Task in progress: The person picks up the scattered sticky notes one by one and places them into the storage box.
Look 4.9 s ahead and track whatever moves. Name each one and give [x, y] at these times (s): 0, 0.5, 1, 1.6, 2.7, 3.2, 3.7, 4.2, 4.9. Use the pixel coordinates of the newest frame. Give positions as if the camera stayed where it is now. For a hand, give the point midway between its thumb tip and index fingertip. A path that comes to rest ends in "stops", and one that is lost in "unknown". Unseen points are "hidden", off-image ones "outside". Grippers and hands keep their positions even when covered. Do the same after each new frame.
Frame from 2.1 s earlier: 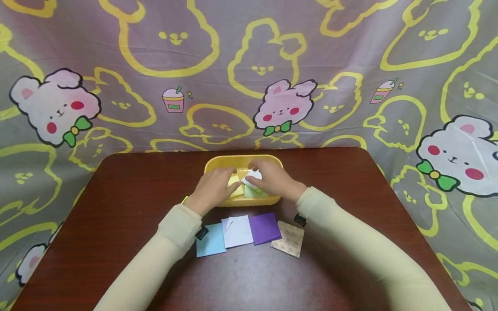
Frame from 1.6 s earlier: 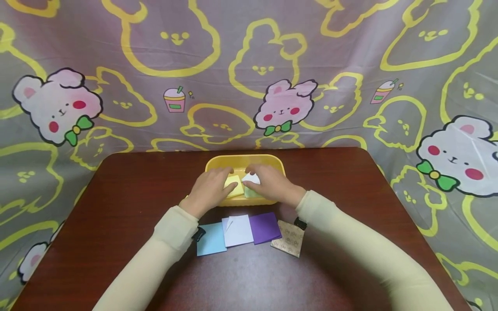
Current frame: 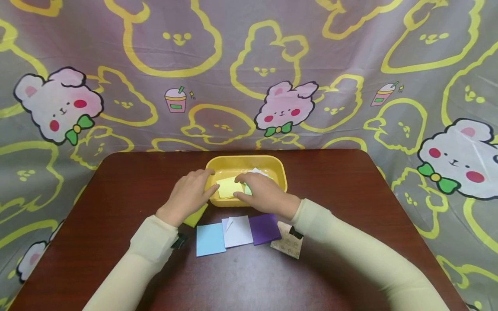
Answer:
left hand: [215, 181] [206, 181] [200, 185] [197, 196] [195, 205] [195, 205] [194, 206] [188, 199] [187, 198]
right hand: [234, 189] [230, 194] [225, 199] [219, 209] [212, 220] [212, 220] [213, 220] [212, 220] [209, 217]

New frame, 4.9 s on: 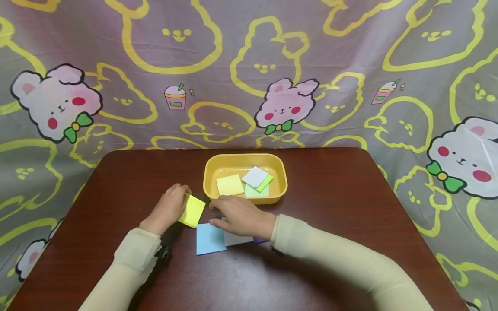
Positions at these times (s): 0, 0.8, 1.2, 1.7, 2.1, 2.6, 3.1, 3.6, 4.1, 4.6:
neon yellow sticky note pad: [191, 211] [188, 207] [186, 204] [185, 200] [185, 196] [184, 191] [185, 185] [191, 182] [197, 180] [207, 176]
left hand: [187, 196] [184, 191] [183, 187] [180, 183] [180, 179] [179, 174] [181, 168] [186, 164] [192, 162] [202, 159]
right hand: [209, 216] [205, 212] [202, 212] [200, 207] [199, 204] [203, 199] [208, 194] [213, 191] [219, 188] [223, 183]

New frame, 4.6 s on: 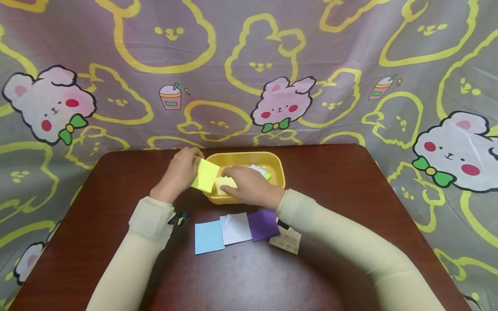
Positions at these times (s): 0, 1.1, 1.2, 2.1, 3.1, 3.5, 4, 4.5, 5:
neon yellow sticky note pad: [205, 175] [218, 171] [221, 171] [227, 174] [228, 177] stops
left hand: [199, 159] [213, 156] [215, 156] [223, 159] [225, 165] [228, 168] [230, 170] stops
right hand: [221, 183] [230, 177] [232, 177] [235, 175] stops

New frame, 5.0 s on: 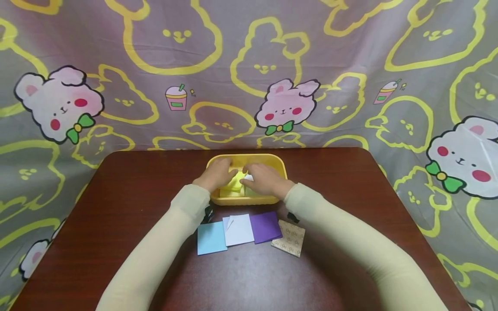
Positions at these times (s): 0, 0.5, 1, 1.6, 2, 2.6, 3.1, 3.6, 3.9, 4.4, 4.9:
left hand: [235, 167] [237, 166] [237, 171] [235, 174] [236, 177] [236, 181] [240, 184] [243, 185] [246, 189] [250, 193] [256, 199]
right hand: [241, 177] [243, 177] [244, 179] [245, 181] [245, 182] [251, 187] [253, 190] [256, 191] [258, 195] [263, 199] [269, 206]

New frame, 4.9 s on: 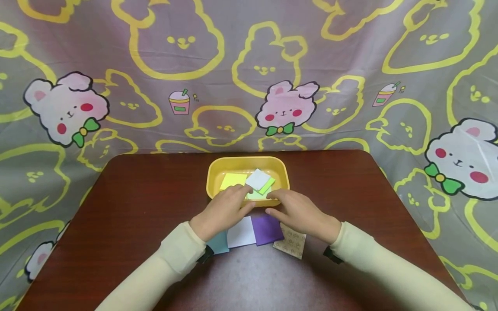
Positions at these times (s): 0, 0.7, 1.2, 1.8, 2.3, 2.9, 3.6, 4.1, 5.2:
beige patterned sticky note pad: [290, 240] [290, 240] [290, 240] [290, 240] [290, 240] [288, 238] [292, 235] [294, 233] [303, 224]
left hand: [254, 199] [263, 207] [269, 214] [274, 225] [275, 228] [274, 229] [277, 230] [278, 231] [284, 227]
right hand: [266, 206] [272, 210] [280, 213] [287, 225] [288, 230] [287, 231] [291, 226] [292, 223] [300, 215]

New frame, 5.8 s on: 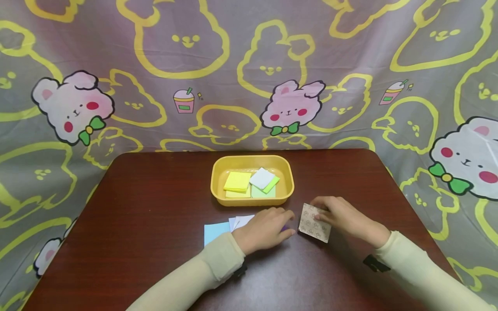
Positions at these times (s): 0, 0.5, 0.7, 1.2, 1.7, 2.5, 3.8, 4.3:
beige patterned sticky note pad: [315, 223] [315, 221] [315, 219] [316, 214] [316, 209] [313, 202] [304, 191] [300, 190]
left hand: [294, 226] [293, 223] [293, 222] [293, 218] [293, 214] [290, 203] [283, 193] [278, 192]
right hand: [312, 213] [313, 210] [312, 208] [313, 203] [314, 198] [311, 193] [303, 182] [299, 181]

